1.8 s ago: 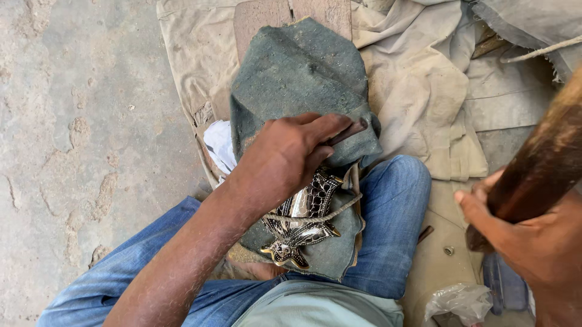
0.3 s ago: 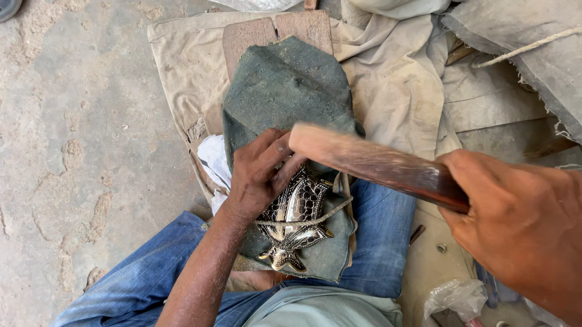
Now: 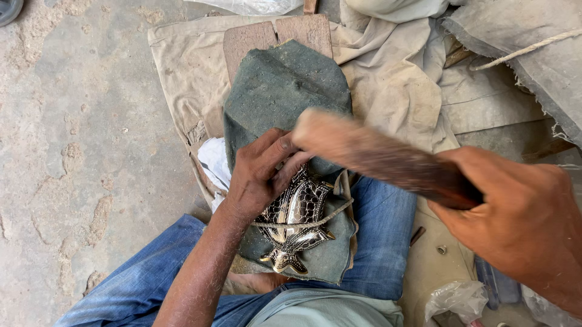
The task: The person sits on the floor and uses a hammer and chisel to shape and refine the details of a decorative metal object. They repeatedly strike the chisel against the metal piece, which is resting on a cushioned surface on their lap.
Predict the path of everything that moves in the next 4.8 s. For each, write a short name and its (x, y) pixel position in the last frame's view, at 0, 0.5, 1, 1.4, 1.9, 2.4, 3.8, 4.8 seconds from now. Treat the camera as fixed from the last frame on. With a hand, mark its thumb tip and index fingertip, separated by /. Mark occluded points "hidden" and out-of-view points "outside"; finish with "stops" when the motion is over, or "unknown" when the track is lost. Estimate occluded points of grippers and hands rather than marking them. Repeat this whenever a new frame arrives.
wooden mallet stick: (387, 159) (431, 134) (418, 144) (453, 139) (407, 164) (407, 170) (426, 186) (366, 250)
small metal chisel: (291, 147) (313, 140) (321, 138) (324, 142) (327, 143) (324, 147) (251, 139) (276, 195)
engraved black and gold metal vase: (296, 214) (296, 214) (296, 214) (296, 214) (296, 214) (296, 214) (296, 214) (301, 230)
gray-green padding cloth: (289, 98) (289, 98) (289, 98) (289, 98) (289, 98) (289, 98) (289, 98) (288, 115)
left hand: (312, 154)/(308, 132) (315, 156)/(312, 129) (317, 159)/(318, 135) (320, 161)/(324, 131) (321, 163)/(327, 136) (322, 161)/(329, 134) (267, 149)/(249, 134) (294, 194)/(280, 203)
right hand: (430, 195)/(451, 168) (432, 187)/(456, 164) (435, 200)/(456, 182) (436, 197)/(459, 178) (437, 206)/(457, 184) (437, 212)/(459, 187) (412, 220)/(429, 194) (346, 150)/(355, 117)

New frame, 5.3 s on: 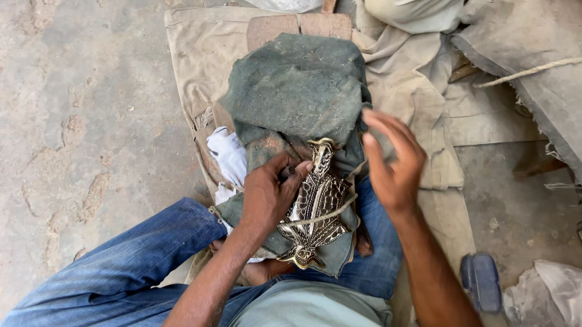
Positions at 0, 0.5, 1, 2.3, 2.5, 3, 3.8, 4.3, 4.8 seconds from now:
wooden mallet stick: (364, 241) (364, 241) (376, 247) (531, 178) (484, 183) (475, 178) (495, 178) (559, 173) outside
small metal chisel: (291, 170) (292, 184) (314, 150) (339, 137) (348, 145) (351, 148) (345, 152) (359, 152) (359, 161)
engraved black and gold metal vase: (314, 207) (307, 217) (302, 213) stops
gray-green padding cloth: (298, 98) (302, 112) (293, 109) stops
left hand: (309, 167)/(299, 171) (311, 176)/(293, 186) (302, 163)/(307, 143) (345, 157)/(347, 135) (345, 162)/(348, 135) (342, 162)/(353, 137) (344, 160)/(355, 137) (349, 166)/(365, 140) (350, 172)/(368, 152)
right hand: (370, 139)/(370, 123) (345, 112)/(346, 88) (354, 190)/(355, 177) (476, 226)/(498, 180) (468, 216)/(471, 147) (471, 206)/(464, 138) (459, 204)/(489, 146) (461, 237)/(468, 193) (485, 201)/(501, 199)

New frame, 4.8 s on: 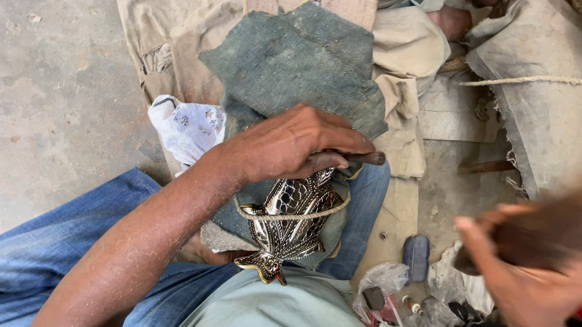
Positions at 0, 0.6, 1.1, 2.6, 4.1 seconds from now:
wooden mallet stick: (527, 236) (537, 156) (425, 117) (406, 89) (438, 81)
small metal chisel: (362, 158) (320, 120) (319, 121) (321, 122) (328, 120)
left hand: (349, 169)/(374, 150) (328, 145)/(308, 133) (330, 145)/(306, 137) (331, 146)/(312, 138) (334, 146)/(322, 133)
right hand: (473, 214)/(482, 211) (459, 215)/(493, 178) (509, 170)/(491, 95) (487, 138)/(466, 76) (472, 130)/(448, 80)

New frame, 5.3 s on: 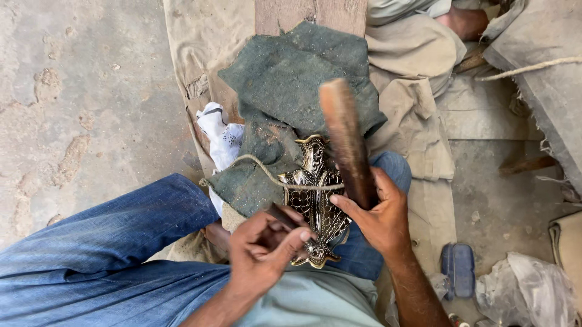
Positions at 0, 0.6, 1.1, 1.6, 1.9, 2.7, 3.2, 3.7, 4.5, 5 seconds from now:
wooden mallet stick: (347, 144) (391, 152) (424, 204) (500, 164) (460, 128) (476, 108) (438, 150) (517, 140) (516, 167) (451, 167)
small metal chisel: (286, 221) (287, 144) (326, 120) (331, 110) (339, 118) (342, 124) (344, 129) (343, 131) (342, 133) (340, 138)
left hand: (307, 233)/(303, 222) (307, 159)/(304, 132) (325, 135)/(330, 115) (326, 133)/(328, 112) (329, 139)/(339, 109) (334, 142)/(349, 113) (333, 147)/(352, 119) (333, 149)/(351, 124) stops
right hand: (337, 195)/(349, 171) (364, 186)/(374, 162) (401, 236)/(406, 198) (434, 210)/(452, 178) (457, 172)/(464, 147) (460, 165)/(466, 145) (466, 182)/(464, 148) (461, 171)/(469, 153) (454, 176)/(473, 159) (456, 197)/(469, 174)

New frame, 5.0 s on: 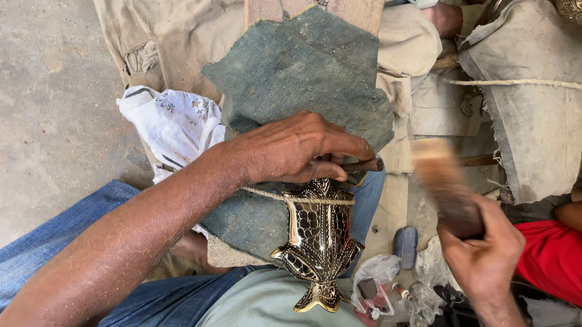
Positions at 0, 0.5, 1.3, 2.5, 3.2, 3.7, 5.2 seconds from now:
wooden mallet stick: (447, 189) (432, 189) (517, 153) (418, 88) (409, 121) (401, 92) (421, 192)
small metal chisel: (361, 166) (358, 167) (307, 125) (310, 121) (310, 121) (311, 123) (359, 148)
left hand: (350, 183)/(373, 154) (347, 184)/(375, 157) (327, 146)/(301, 138) (319, 141)/(306, 126) (320, 140)/(308, 119) (321, 140)/(311, 116) (344, 165)/(371, 140)
right hand: (447, 218)/(465, 200) (437, 221)/(455, 203) (442, 212)/(460, 168) (489, 157)/(489, 111) (481, 157)/(478, 119) (473, 149)/(474, 105) (388, 238)/(402, 221)

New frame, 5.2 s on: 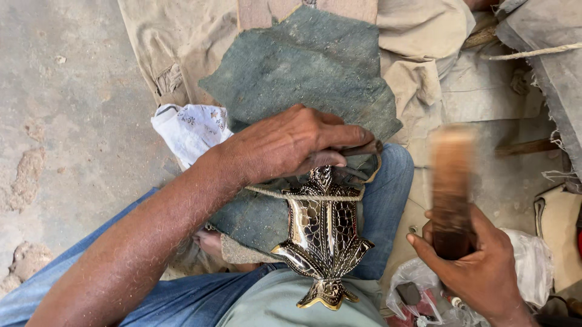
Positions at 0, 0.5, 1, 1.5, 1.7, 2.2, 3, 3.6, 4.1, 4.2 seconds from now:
wooden mallet stick: (452, 193) (436, 192) (463, 206) (430, 215) (445, 210) (444, 202) (499, 126) (510, 170) (501, 142) (484, 157)
small metal chisel: (361, 149) (362, 158) (370, 156) (369, 166) (372, 166) (366, 141) (356, 141) (358, 131) (354, 147) (356, 148)
left hand: (346, 167)/(374, 139) (342, 162)/(373, 147) (352, 166)/(378, 147) (342, 159)/(382, 153) (359, 167)/(385, 157) (355, 162)/(373, 133) (346, 163)/(362, 125) (346, 156)/(353, 124) (342, 168)/(359, 137) (341, 168)/(359, 138)
right hand: (416, 244)/(431, 225) (417, 228)/(435, 211) (390, 247)/(409, 220) (382, 241)/(401, 230) (380, 239)/(398, 232) (391, 234)/(407, 216) (451, 177)/(458, 157) (454, 190)/(468, 177) (446, 202)/(457, 182) (454, 199)/(464, 184)

